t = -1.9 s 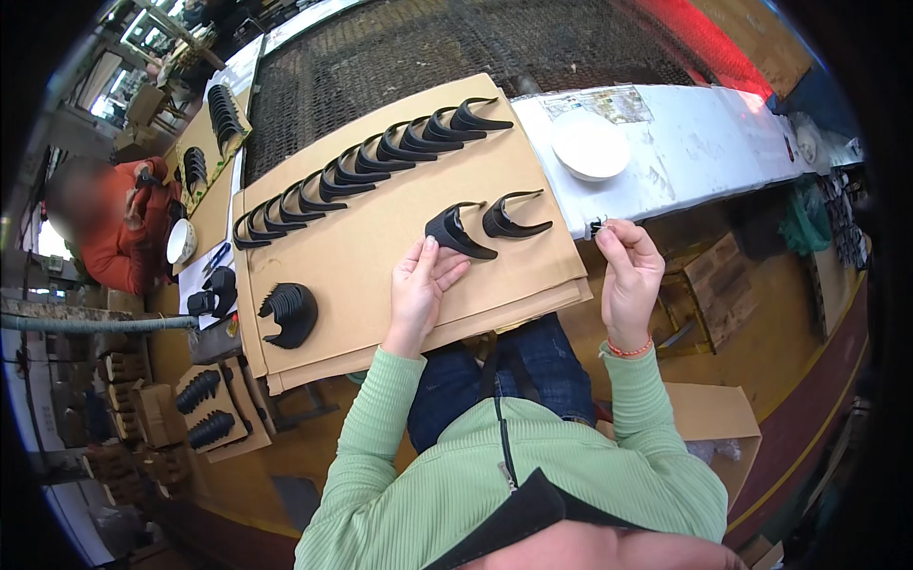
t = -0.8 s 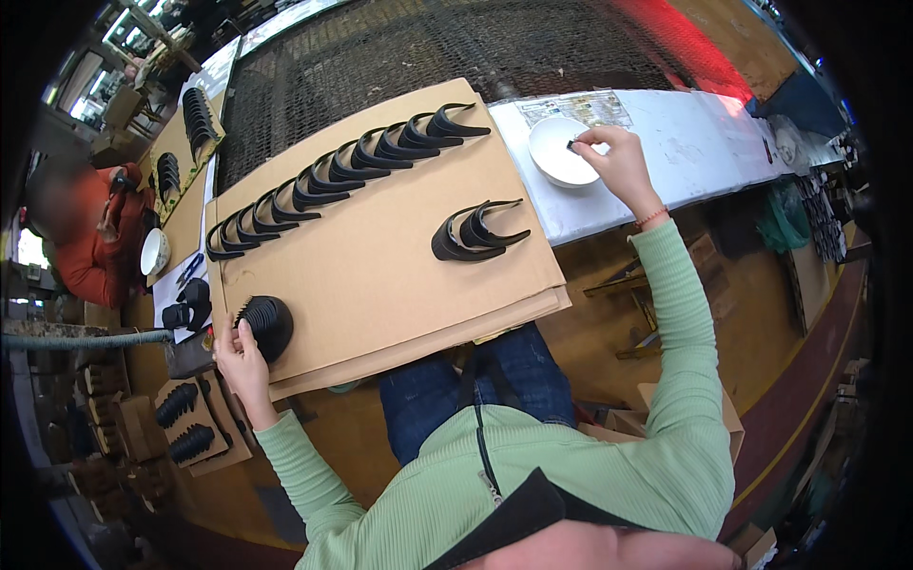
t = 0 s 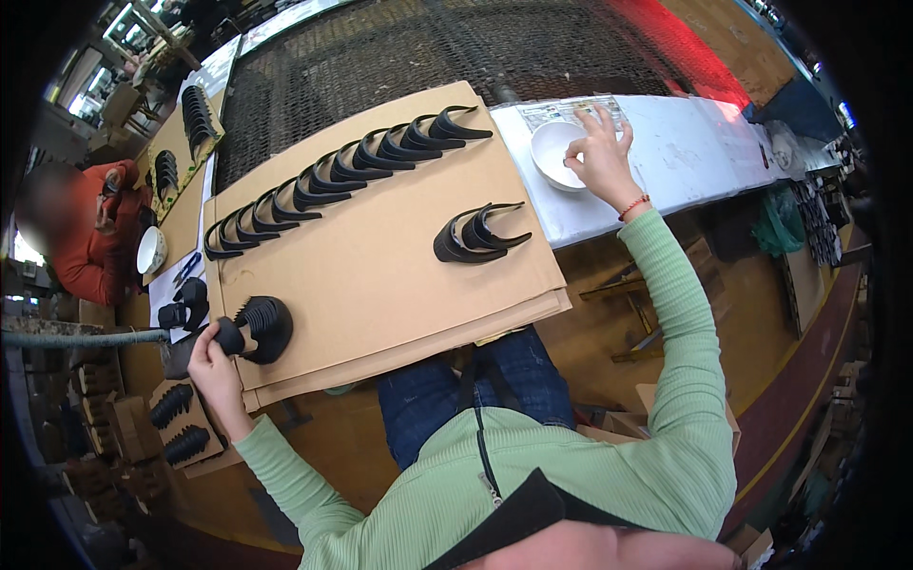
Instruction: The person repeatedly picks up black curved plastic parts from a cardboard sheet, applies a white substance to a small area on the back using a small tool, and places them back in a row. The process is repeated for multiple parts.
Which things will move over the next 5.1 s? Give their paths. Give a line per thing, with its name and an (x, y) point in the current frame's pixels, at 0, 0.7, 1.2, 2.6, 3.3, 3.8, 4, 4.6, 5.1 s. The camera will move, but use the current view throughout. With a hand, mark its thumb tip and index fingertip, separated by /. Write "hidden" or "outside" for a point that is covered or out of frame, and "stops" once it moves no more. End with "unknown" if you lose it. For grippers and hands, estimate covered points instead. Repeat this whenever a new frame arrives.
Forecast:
binder clip with white sponge tip: (575, 158) (521, 289) (469, 406) (467, 404) (462, 396) (458, 387) (456, 382) (455, 369) (453, 359)
black curved plastic part: (228, 336) (429, 358) (432, 387) (430, 386) (432, 386) (428, 389) (429, 392) (434, 401) (442, 409)
left hand: (214, 336)/(217, 324) (433, 400)/(424, 313) (436, 422)/(418, 315) (437, 431)/(414, 315) (439, 435)/(412, 319) (439, 439)/(410, 317) (438, 441)/(412, 318) (440, 446)/(418, 324) (445, 454)/(426, 327)
right hand: (576, 162)/(575, 162) (532, 294)/(531, 277) (482, 412)/(475, 408) (487, 405)/(477, 405) (483, 401)/(476, 398) (475, 391)/(473, 386) (472, 388)/(471, 382) (478, 370)/(472, 370) (472, 361)/(468, 362)

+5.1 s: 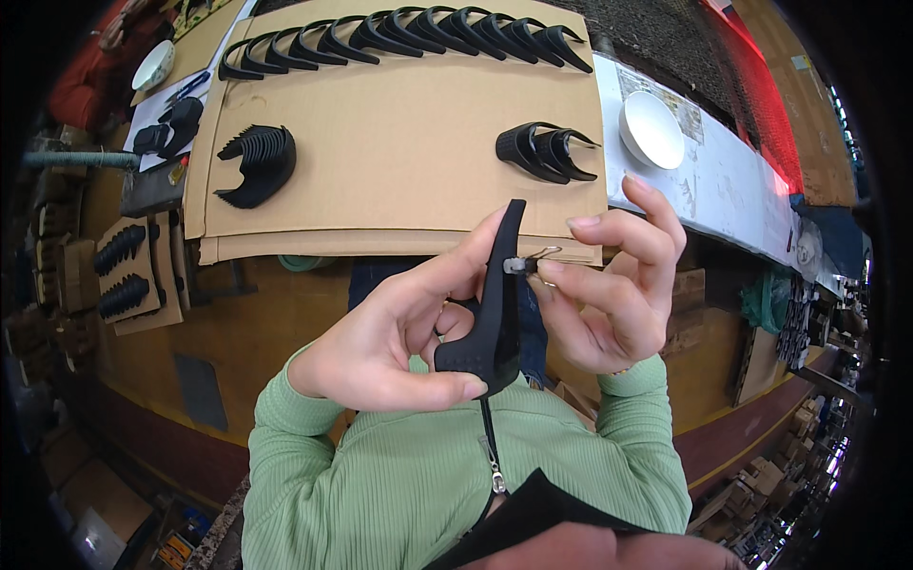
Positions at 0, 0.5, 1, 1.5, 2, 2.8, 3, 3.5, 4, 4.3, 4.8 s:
binder clip with white sponge tip: (524, 265) (538, 240) (550, 272) (560, 202) (555, 267) (510, 252) (508, 255) (503, 264) (503, 271) (503, 277) (501, 291)
black curved plastic part: (492, 322) (496, 334) (479, 291) (502, 311) (482, 247) (471, 253) (471, 256) (468, 250) (469, 247) (467, 245) (458, 233)
left hand: (478, 381)/(501, 215) (471, 391)/(501, 232) (462, 354)/(470, 202) (464, 373)/(500, 243) (447, 251)/(485, 243) (478, 297)/(496, 272) (474, 293)/(495, 274) (467, 283)/(488, 271) (466, 274)/(490, 266) (463, 268)/(487, 261) (458, 260)/(480, 248)
right hand: (538, 276)/(550, 275) (550, 252)/(565, 248) (557, 281)/(576, 265) (565, 221)/(585, 206) (565, 274)/(583, 255) (529, 267)/(538, 249) (527, 269)/(535, 249) (525, 276)/(531, 256) (532, 281)/(535, 267) (532, 285)/(532, 271) (532, 301)/(529, 290)

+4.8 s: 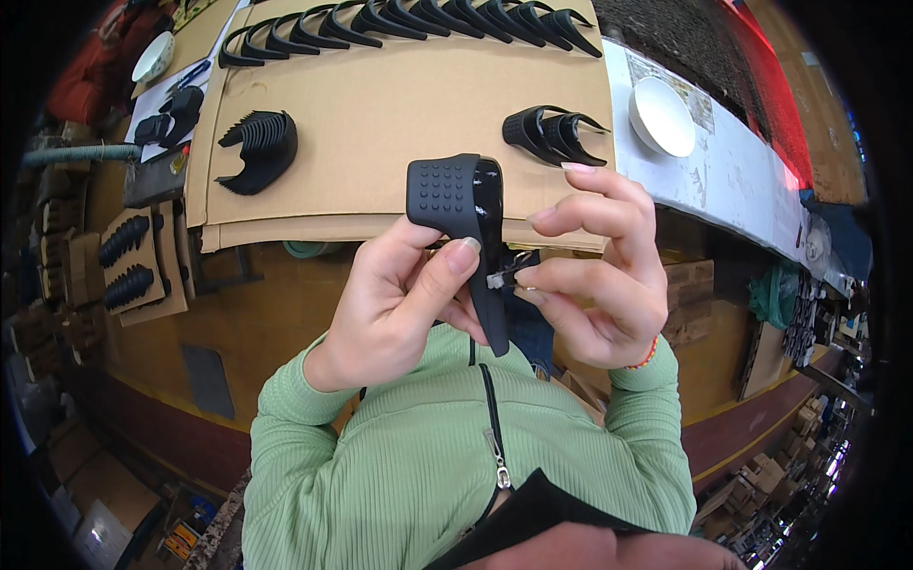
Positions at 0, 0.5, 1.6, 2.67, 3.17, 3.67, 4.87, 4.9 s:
binder clip with white sponge tip: (506, 278) (506, 295) (508, 324) (517, 295) (558, 264) (678, 127) (698, 117) (699, 119)
black curved plastic part: (461, 217) (457, 209) (440, 176) (461, 93) (488, 126) stops
black curved plastic part: hidden hidden hidden hidden hidden hidden (273, 134) (301, 142)
left hand: (461, 245)/(485, 232) (460, 238)/(481, 229) (431, 216)/(457, 208) (448, 108)/(458, 96) (459, 120)/(466, 122) (294, 116)/(287, 99) (263, 162)/(235, 101) (295, 172)/(270, 101)
right hand: (539, 288)/(536, 277) (540, 306)/(536, 293) (535, 322)/(539, 315) (530, 303)/(537, 296) (566, 272)/(575, 263) (687, 133)/(688, 130) (703, 120)/(703, 114) (703, 124)/(703, 117)

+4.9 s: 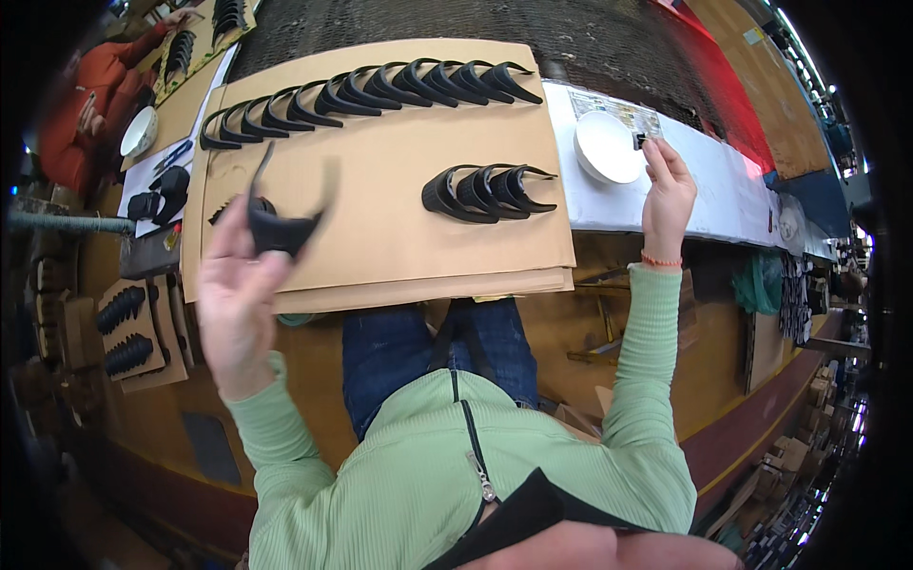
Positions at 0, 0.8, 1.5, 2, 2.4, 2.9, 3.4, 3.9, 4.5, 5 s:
binder clip with white sponge tip: (641, 141) (491, 358) (485, 355) (482, 352) (481, 346) (482, 332) (480, 318) (482, 302) (490, 279) (500, 251)
black curved plastic part: (281, 231) (455, 329) (454, 325) (454, 324) (453, 327) (452, 332) (453, 341) (457, 352) (465, 365) (469, 371)
left hand: (278, 258)/(250, 194) (456, 371)/(447, 250) (455, 369)/(439, 242) (455, 373)/(435, 235) (458, 377)/(434, 236) (455, 381)/(435, 236) (454, 389)/(439, 243) (454, 404)/(455, 256) (452, 416)/(464, 265) (443, 418)/(464, 277)
right hand: (645, 145)/(645, 139) (501, 374)/(502, 359) (495, 367)/(498, 358) (491, 360)/(496, 354) (492, 353)/(497, 350) (493, 342)/(500, 337) (491, 330)/(501, 324) (495, 313)/(502, 307) (498, 292)/(507, 288) (509, 265)/(524, 249)

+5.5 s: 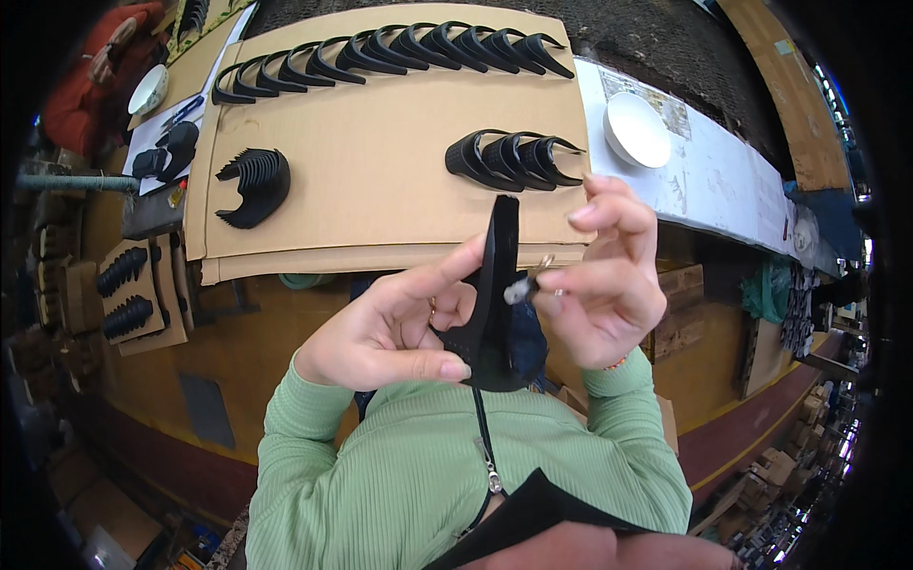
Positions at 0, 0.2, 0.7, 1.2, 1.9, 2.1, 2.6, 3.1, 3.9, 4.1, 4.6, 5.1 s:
binder clip with white sponge tip: (524, 288) (542, 207) (525, 274) (504, 249) (492, 256) (492, 261) (492, 272) (493, 284) (494, 305) (496, 311) (500, 324) (503, 337)
black curved plastic part: (489, 316) (494, 329) (476, 260) (457, 262) (459, 261) (460, 265) (459, 260) (457, 256) (447, 241) (447, 239) (446, 235) (447, 228)
left hand: (460, 377)/(482, 240) (458, 386)/(490, 261) (443, 272)/(478, 246) (471, 317)/(488, 266) (465, 295)/(488, 261) (465, 293)/(490, 264) (459, 283)/(486, 261) (455, 275)/(481, 254) (443, 258)/(471, 243) (442, 254)/(468, 241) (445, 251)/(468, 244) (444, 245)/(468, 239)
right hand: (530, 292)/(545, 278) (546, 224)/(563, 207) (540, 285)/(551, 266) (520, 260)/(527, 239) (510, 267)/(517, 246) (510, 270)/(516, 253) (509, 282)/(515, 262) (512, 294)/(516, 274) (517, 313)/(518, 296) (519, 316)/(518, 303) (524, 331)/(520, 315) (523, 349)/(525, 333)

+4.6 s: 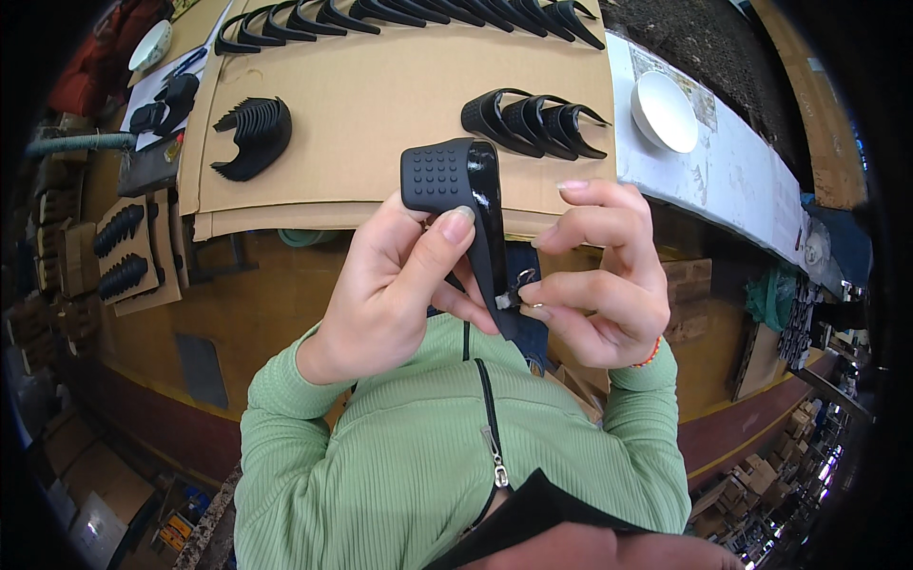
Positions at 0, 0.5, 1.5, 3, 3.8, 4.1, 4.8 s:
binder clip with white sponge tip: (512, 298) (515, 313) (501, 310) (671, 135) (660, 126) (674, 118) (583, 273)
black curved plastic part: (459, 194) (462, 186) (468, 191) (451, 118) stops
black curved plastic part: hidden hidden hidden hidden hidden (209, 126) (501, 256)
left hand: (458, 211)/(484, 205) (458, 204)/(485, 200) (423, 208)/(486, 185) (315, 104)/(309, 86) (235, 129)/(222, 111) (204, 126)/(197, 116) (505, 307)/(517, 193)
right hand: (537, 308)/(536, 290) (535, 328)/(540, 311) (515, 315)/(525, 307) (672, 148)/(678, 144) (661, 124)/(664, 123) (679, 120)/(682, 119) (588, 281)/(604, 262)

